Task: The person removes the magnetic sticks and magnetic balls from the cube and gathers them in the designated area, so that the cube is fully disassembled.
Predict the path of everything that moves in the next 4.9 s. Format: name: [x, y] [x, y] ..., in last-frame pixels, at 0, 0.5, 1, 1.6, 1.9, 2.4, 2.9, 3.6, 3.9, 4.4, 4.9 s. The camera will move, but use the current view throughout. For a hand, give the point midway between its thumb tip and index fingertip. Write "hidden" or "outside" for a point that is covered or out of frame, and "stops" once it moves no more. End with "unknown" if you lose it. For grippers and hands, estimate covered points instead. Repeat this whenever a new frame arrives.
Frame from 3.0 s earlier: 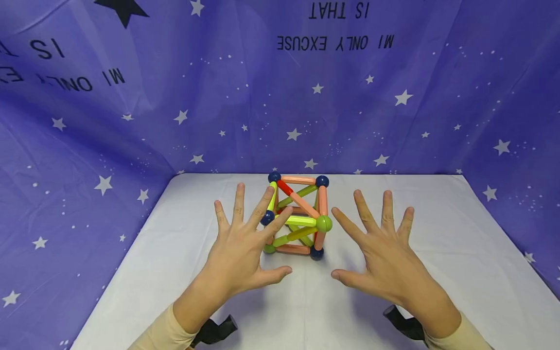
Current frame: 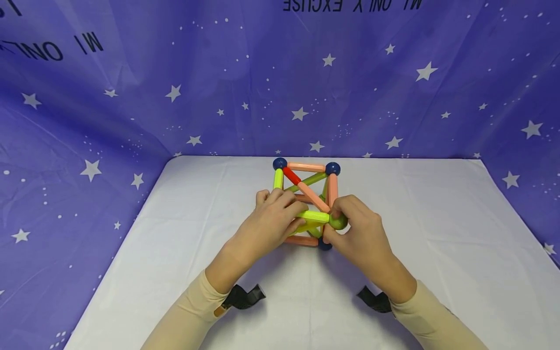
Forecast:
green magnetic ball: [339, 221] [342, 219] [361, 197] [360, 180] [357, 181] stops
long pink magnetic stick: [333, 190] [333, 190] [333, 190] [333, 190] [333, 190] [333, 190] [333, 190] [333, 190] [333, 191] [340, 181] [347, 182]
right hand: [332, 222] [336, 221] [354, 198] [358, 178] [357, 180] [356, 184] [357, 183] [343, 175] [335, 179] [338, 177] [345, 177]

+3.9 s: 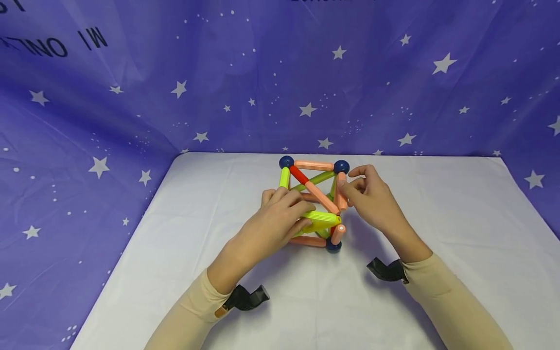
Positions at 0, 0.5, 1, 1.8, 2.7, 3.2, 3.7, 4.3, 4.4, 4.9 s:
long pink magnetic stick: [342, 191] [349, 180] [357, 181] [372, 209] stops
long lime magnetic stick: [319, 217] [319, 217] [319, 217] [319, 217] [319, 217] [306, 217] [302, 243] [380, 182] [384, 185] [383, 210]
left hand: [312, 220] [312, 219] [311, 219] [310, 219] [302, 213] [283, 215] [282, 215] [282, 223] stops
right hand: [344, 178] [348, 176] [354, 176] [368, 199] [352, 190] [307, 225] [307, 247] [383, 184] [387, 187] [384, 209]

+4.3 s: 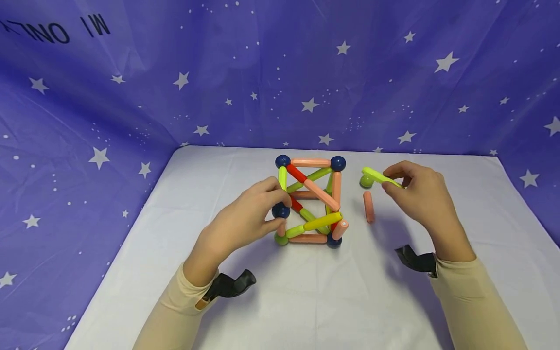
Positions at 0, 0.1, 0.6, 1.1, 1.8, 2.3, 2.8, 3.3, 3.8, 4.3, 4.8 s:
long lime magnetic stick: [382, 178] [385, 181] [383, 206] [378, 207] stops
long pink magnetic stick: [321, 194] [321, 194] [321, 194] [321, 194] [319, 193] [315, 189] [365, 166] [392, 201] [387, 207] [384, 207] [382, 208]
right hand: [384, 180] [388, 183] [383, 205] [379, 206] [329, 188] [321, 191] [367, 168] [392, 198] [386, 202] [384, 203] [368, 191]

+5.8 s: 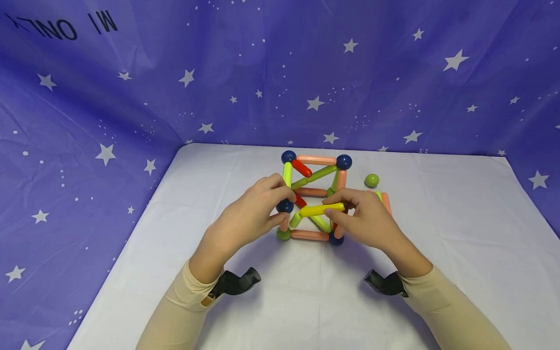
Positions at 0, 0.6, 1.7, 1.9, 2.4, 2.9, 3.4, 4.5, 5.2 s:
long yellow magnetic stick: [322, 209] [329, 207] [399, 199] [398, 205] stops
long pink magnetic stick: [339, 232] [339, 232] [339, 232] [339, 232] [339, 232] [339, 232] [340, 232] [363, 246] [411, 198]
right hand: [324, 210] [333, 207] [400, 198] [397, 204] [397, 206] [387, 196] [339, 222] [360, 254] [410, 200]

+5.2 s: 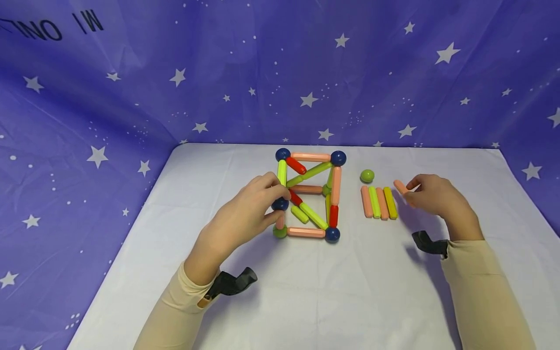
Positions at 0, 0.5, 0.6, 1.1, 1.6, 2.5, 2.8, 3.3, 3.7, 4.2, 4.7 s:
long pink magnetic stick: [404, 193] [397, 202] [397, 202] [396, 202] [391, 204] stops
short red magnetic stick: [296, 165] [296, 165] [296, 165] [296, 165] [296, 165] [296, 165] [296, 165] [293, 165] [297, 194] [322, 215] [364, 235]
right hand: [405, 194] [400, 203] [399, 204] [400, 202] [392, 196] [352, 198] [329, 188] [292, 168] [292, 195] [327, 221] [367, 239]

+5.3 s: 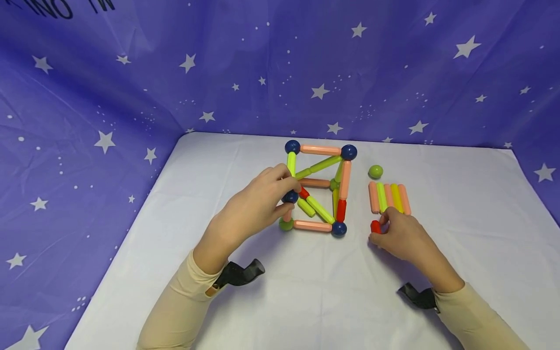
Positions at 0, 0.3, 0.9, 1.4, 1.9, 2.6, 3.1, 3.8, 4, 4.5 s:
long pink magnetic stick: [345, 180] [345, 180] [345, 180] [345, 180] [346, 185] [375, 183] [410, 187] [412, 198] stops
right hand: [376, 232] [379, 230] [377, 218] [344, 179] [345, 181] [373, 181] [411, 189] [418, 203] [417, 201] [355, 201]

